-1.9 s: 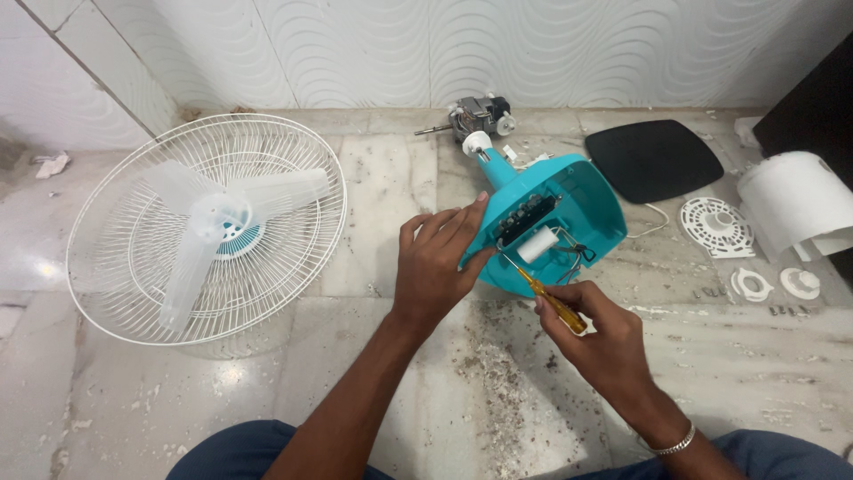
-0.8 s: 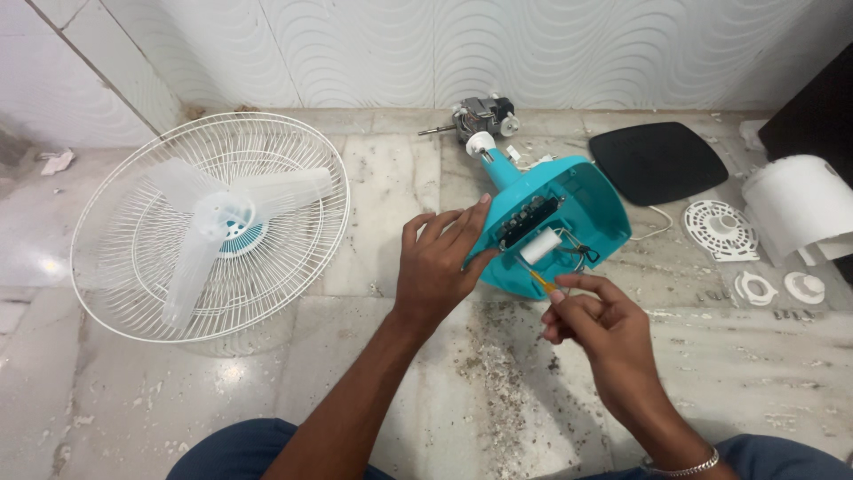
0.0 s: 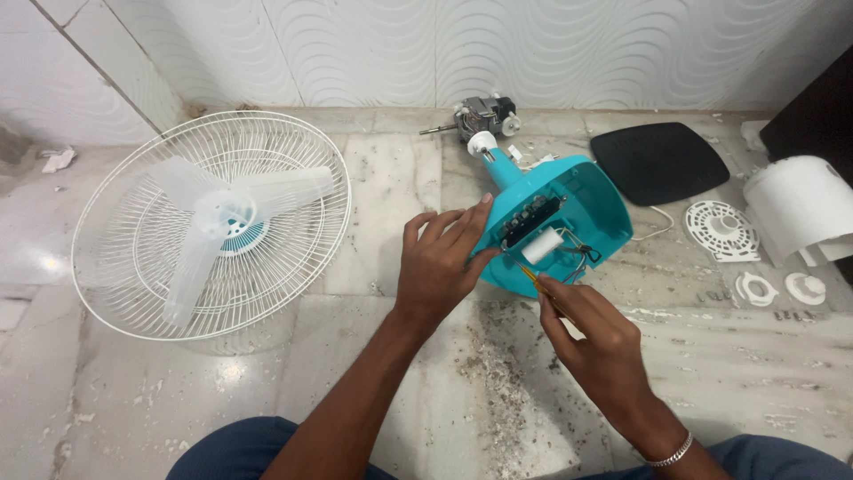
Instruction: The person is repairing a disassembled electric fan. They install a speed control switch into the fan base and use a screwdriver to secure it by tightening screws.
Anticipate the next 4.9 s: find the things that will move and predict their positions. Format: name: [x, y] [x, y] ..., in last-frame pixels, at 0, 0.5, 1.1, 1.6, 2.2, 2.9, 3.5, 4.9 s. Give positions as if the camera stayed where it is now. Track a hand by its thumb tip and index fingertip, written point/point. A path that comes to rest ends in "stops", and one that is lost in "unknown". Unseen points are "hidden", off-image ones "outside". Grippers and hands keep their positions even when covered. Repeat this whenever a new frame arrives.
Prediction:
right hand: [541, 307]/[539, 275] [542, 310]/[540, 276] [534, 306]/[538, 278] [563, 293]/[550, 292] [541, 299]/[544, 276] [537, 302]/[541, 278] [553, 287]/[537, 294] [539, 298]/[542, 275]

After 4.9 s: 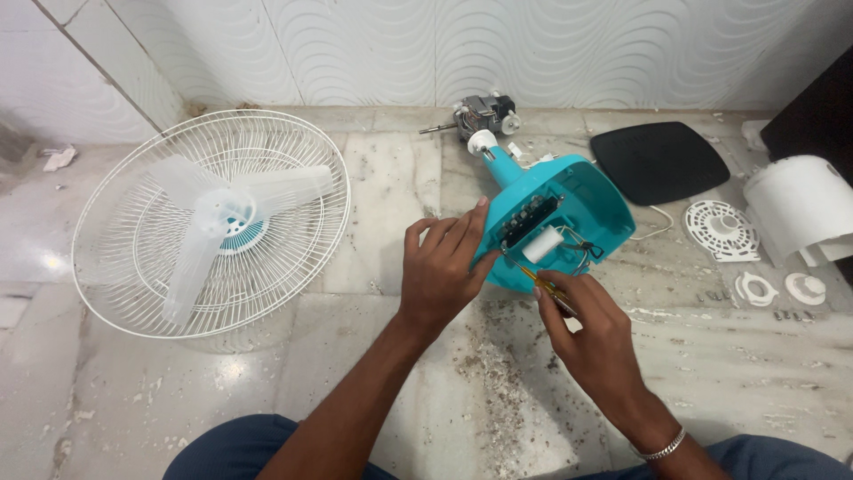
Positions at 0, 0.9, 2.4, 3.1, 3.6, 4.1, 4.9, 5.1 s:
yellow-handled screwdriver: [544, 287] [539, 285] [548, 283] [548, 282] [543, 281] [544, 281] [546, 282] [571, 283]
right hand: [538, 297]/[541, 274] [534, 297]/[539, 279] [546, 293]/[549, 272] [543, 293]/[546, 274] [541, 294]/[545, 274] [544, 294]/[547, 273] [551, 281]/[544, 285] [567, 283]/[564, 282]

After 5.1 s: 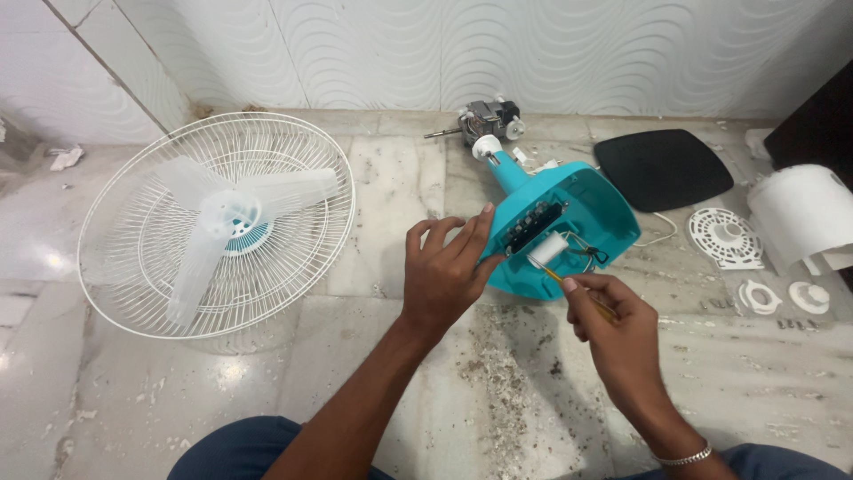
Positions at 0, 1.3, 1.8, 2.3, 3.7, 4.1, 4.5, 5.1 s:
yellow-handled screwdriver: [573, 289] [544, 296] [541, 284] [554, 290] [539, 280] [552, 281] [571, 287] [545, 290]
right hand: [569, 289]/[565, 288] [540, 307]/[545, 286] [539, 299]/[547, 287] [559, 290]/[554, 292] [544, 295]/[544, 280] [561, 281]/[554, 284] [565, 295]/[576, 275] [539, 301]/[545, 283]

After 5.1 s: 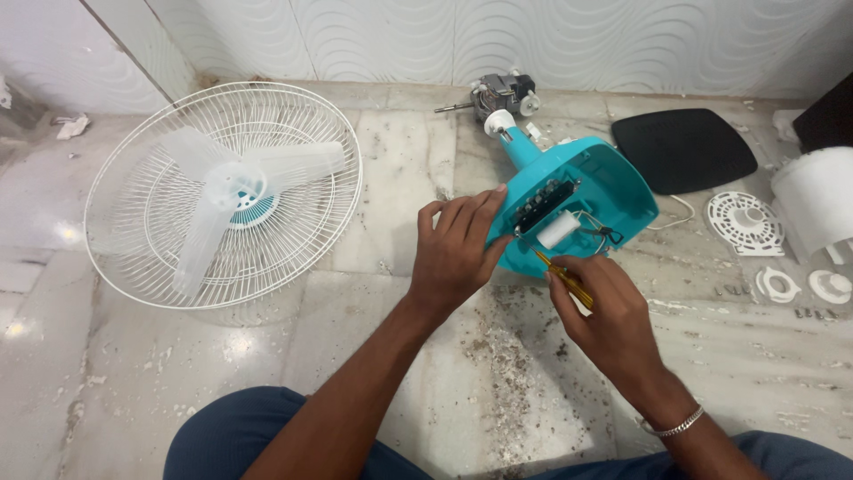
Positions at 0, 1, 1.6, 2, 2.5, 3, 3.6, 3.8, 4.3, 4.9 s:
yellow-handled screwdriver: [557, 271] [548, 272] [591, 256] [579, 268] [552, 268] [553, 269] [547, 269] [551, 271] [576, 261] [553, 267]
right hand: [550, 282]/[558, 263] [543, 284]/[552, 271] [613, 251]/[611, 266] [578, 270]/[575, 260] [548, 277]/[555, 260] [549, 285]/[548, 260] [541, 277]/[549, 264] [544, 271]/[546, 273] [584, 262]/[578, 262] [544, 273]/[550, 258]

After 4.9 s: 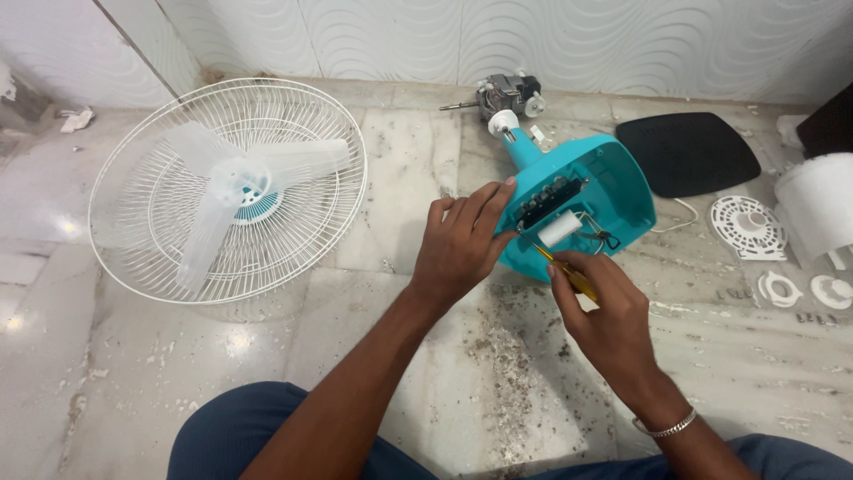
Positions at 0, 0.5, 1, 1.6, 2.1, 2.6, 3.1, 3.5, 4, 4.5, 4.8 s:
yellow-handled screwdriver: [560, 267] [557, 263] [557, 261] [573, 265] [557, 263] [546, 262] [557, 262] [588, 259] [556, 266] [552, 262] [544, 262]
right hand: [551, 273]/[557, 258] [550, 270]/[559, 258] [566, 254]/[556, 265] [565, 270]/[571, 251] [549, 273]/[555, 256] [543, 275]/[547, 258] [568, 255]/[559, 267] [587, 257]/[585, 246] [549, 276]/[554, 257] [547, 276]/[552, 256] [541, 270]/[553, 267]

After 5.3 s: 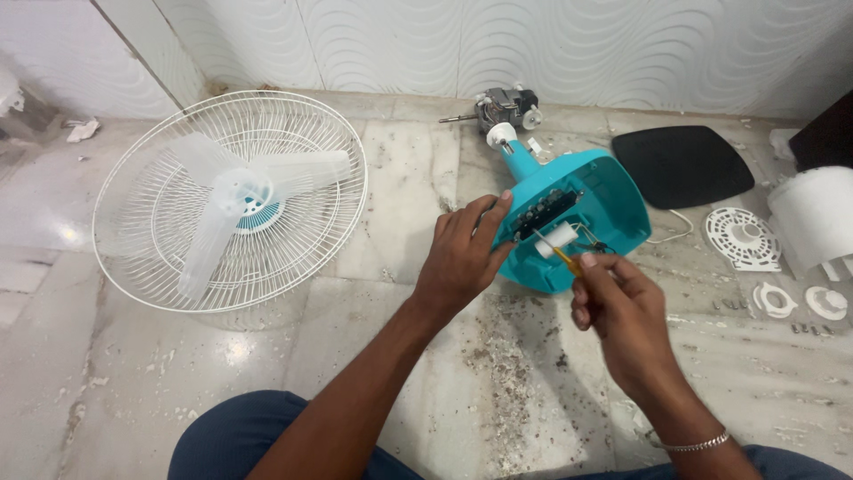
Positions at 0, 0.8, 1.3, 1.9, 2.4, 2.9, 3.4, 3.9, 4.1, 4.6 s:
yellow-handled screwdriver: [570, 265] [555, 276] [549, 275] [551, 274] [596, 266] [573, 276] [556, 280] [549, 277] [552, 278] [562, 278]
right hand: [588, 261]/[576, 269] [547, 283]/[552, 266] [545, 284]/[550, 268] [568, 266]/[551, 279] [590, 266]/[593, 254] [561, 282]/[567, 267] [549, 289]/[553, 273] [546, 293]/[544, 271] [548, 290]/[549, 274] [557, 288]/[560, 272]

